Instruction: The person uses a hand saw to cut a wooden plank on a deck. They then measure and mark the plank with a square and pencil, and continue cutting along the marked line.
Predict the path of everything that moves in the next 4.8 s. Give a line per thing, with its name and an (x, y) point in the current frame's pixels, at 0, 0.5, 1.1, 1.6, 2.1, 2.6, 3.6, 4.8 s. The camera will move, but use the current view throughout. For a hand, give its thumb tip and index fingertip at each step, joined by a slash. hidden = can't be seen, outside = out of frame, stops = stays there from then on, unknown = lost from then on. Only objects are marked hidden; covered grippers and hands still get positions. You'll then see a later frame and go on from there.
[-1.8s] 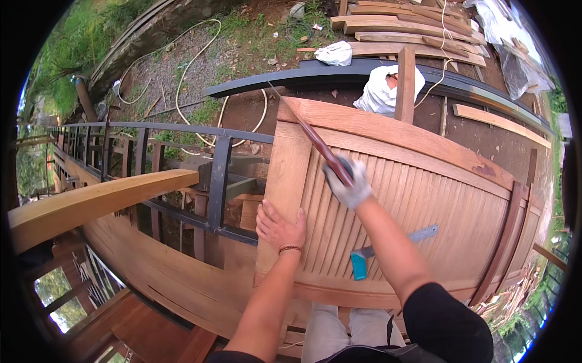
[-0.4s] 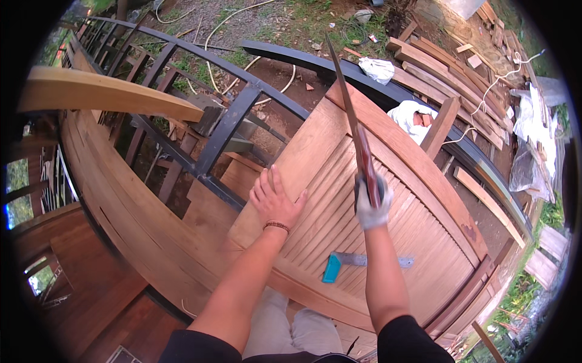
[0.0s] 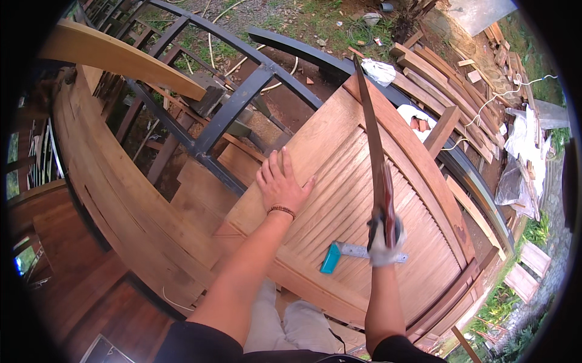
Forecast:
hand saw with red-brown handle: (376, 152) (384, 145) (390, 87) (385, 77) (380, 93) (371, 125) (365, 140) (365, 144)
right hand: (377, 215)/(378, 208) (383, 198)/(384, 195) (398, 123)/(398, 122) (390, 110)/(390, 113) (382, 134)/(382, 136) (376, 181)/(374, 179) (366, 199)/(368, 193) (367, 204)/(369, 200)

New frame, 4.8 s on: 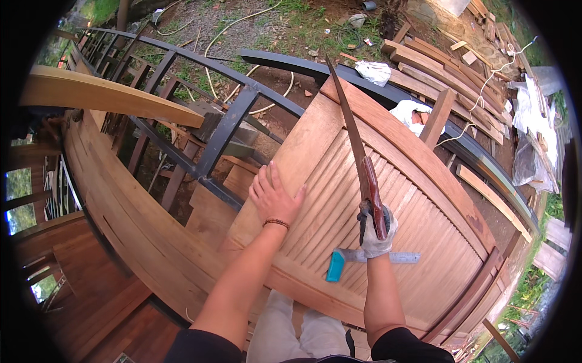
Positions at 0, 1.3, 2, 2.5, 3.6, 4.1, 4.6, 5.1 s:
hand saw with red-brown handle: (357, 145) (413, 162) (408, 163) stops
small triangular wood offcut: (329, 90) (329, 90) (329, 90) (329, 90) (337, 78) (341, 79) (340, 79) (326, 84)
left hand: (302, 186)/(272, 161) (303, 186)/(273, 161) (295, 187)/(264, 163) (303, 84)/(297, 89) (321, 68)/(315, 81) (322, 64)/(313, 77) (320, 66)/(314, 78) (275, 66)/(296, 75)
right hand: (363, 206)/(365, 201) (377, 223)/(390, 208) (410, 210)/(425, 197) (431, 185)/(450, 176) (430, 189)/(451, 179) stops

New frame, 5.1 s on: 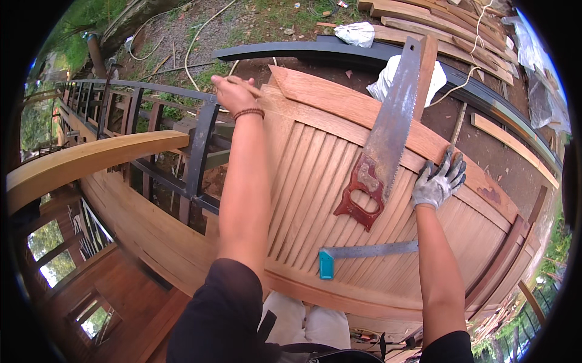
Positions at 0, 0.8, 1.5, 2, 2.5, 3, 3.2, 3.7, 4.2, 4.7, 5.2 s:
hand saw with red-brown handle: (387, 138) (387, 138) (387, 138) (381, 159) (400, 144) (264, 266) (254, 266) (266, 249) (274, 270) (214, 275) (206, 268)
small triangular wood offcut: (248, 88) (268, 199) hidden hidden hidden hidden hidden hidden hidden hidden hidden
left hand: (210, 81)/(235, 81) (264, 168)/(282, 172) (223, 235)/(230, 237) (226, 229)/(232, 233) (233, 229)/(237, 233) (238, 226)/(242, 229) (235, 226)/(239, 229) (229, 229)/(233, 227) (229, 217)/(233, 215) (260, 226)/(275, 219) (261, 223)/(277, 222)
right hand: (427, 163)/(449, 149) (436, 157)/(455, 145) (440, 147)/(459, 136) (360, 204)/(364, 180) (393, 189)/(410, 166) (272, 293)/(293, 285) (258, 292)/(279, 284) (254, 282)/(271, 275) (244, 291)/(260, 289) (178, 284)/(195, 285) (173, 272)/(189, 279)

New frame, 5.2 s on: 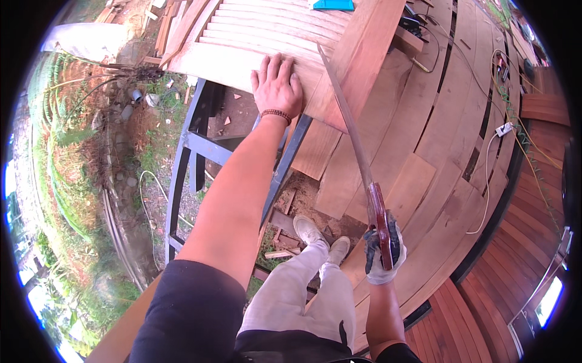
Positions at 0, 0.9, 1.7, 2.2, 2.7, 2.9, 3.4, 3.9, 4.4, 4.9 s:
hand saw with red-brown handle: (363, 163) (374, 140) (389, 176) (365, 83) (378, 120) (375, 112) (376, 125) (369, 107) (363, 100) (364, 114)
left hand: (292, 74)/(289, 57) (293, 54)/(287, 40) (298, 55)/(293, 40) (351, 311)/(360, 292) outside/(349, 361) (333, 361)/(366, 342) (296, 50)/(293, 43) (289, 50)/(292, 45) stops
right hand: (372, 238)/(392, 215) (377, 216)/(392, 196) (380, 245)/(395, 227) (382, 194)/(398, 178) (376, 200)/(388, 182) (376, 200)/(389, 182) (380, 203)/(394, 182) (377, 190)/(387, 171) (373, 180)/(385, 161) (375, 192)/(387, 174)

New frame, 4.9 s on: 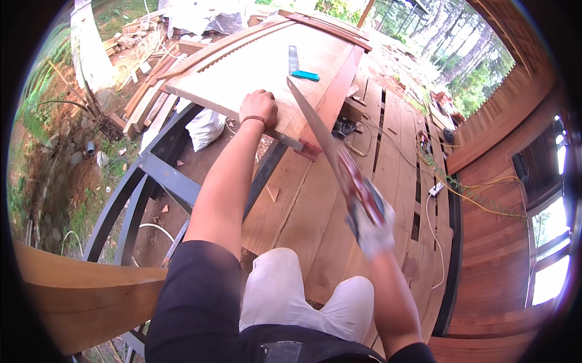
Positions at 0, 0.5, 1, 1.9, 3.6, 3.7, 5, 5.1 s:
hand saw with red-brown handle: (335, 152) (340, 172) (348, 184) (335, 165) (330, 130) (330, 135) (328, 127) (325, 131)
right hand: (360, 206)/(367, 188) (365, 219)/(368, 202) (368, 229)/(370, 214) (364, 211)/(365, 195) (376, 231)/(378, 221) (370, 223)/(376, 215) (352, 195)/(358, 179) (350, 186)/(355, 171)

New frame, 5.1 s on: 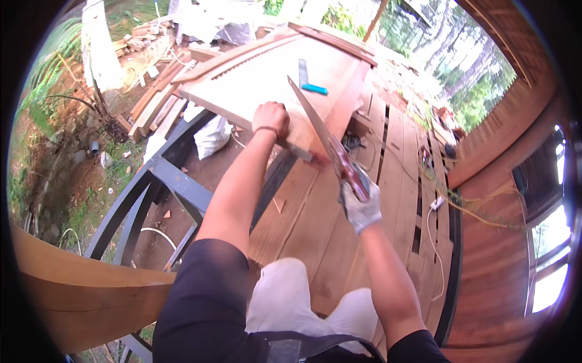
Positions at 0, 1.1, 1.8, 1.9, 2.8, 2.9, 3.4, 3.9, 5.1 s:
hand saw with red-brown handle: (327, 141) (360, 229) (351, 156) (334, 177) (333, 169) (362, 221) (366, 219) (352, 185) (336, 194)
left hand: (279, 109)/(279, 111) (277, 106)/(276, 108) (272, 108)/(273, 109) (246, 96)/(247, 97) (271, 108)/(270, 110) (279, 105)/(279, 108) (284, 105)/(284, 106) (282, 105)/(282, 105) (271, 104)/(271, 105)
right hand: (350, 194)/(355, 179) (386, 274)/(374, 251) (352, 189)/(356, 170) (332, 217)/(333, 196) (353, 213)/(355, 199) (389, 271)/(382, 250) (391, 263)/(386, 250) (381, 234)/(372, 225) (351, 248)/(358, 231)

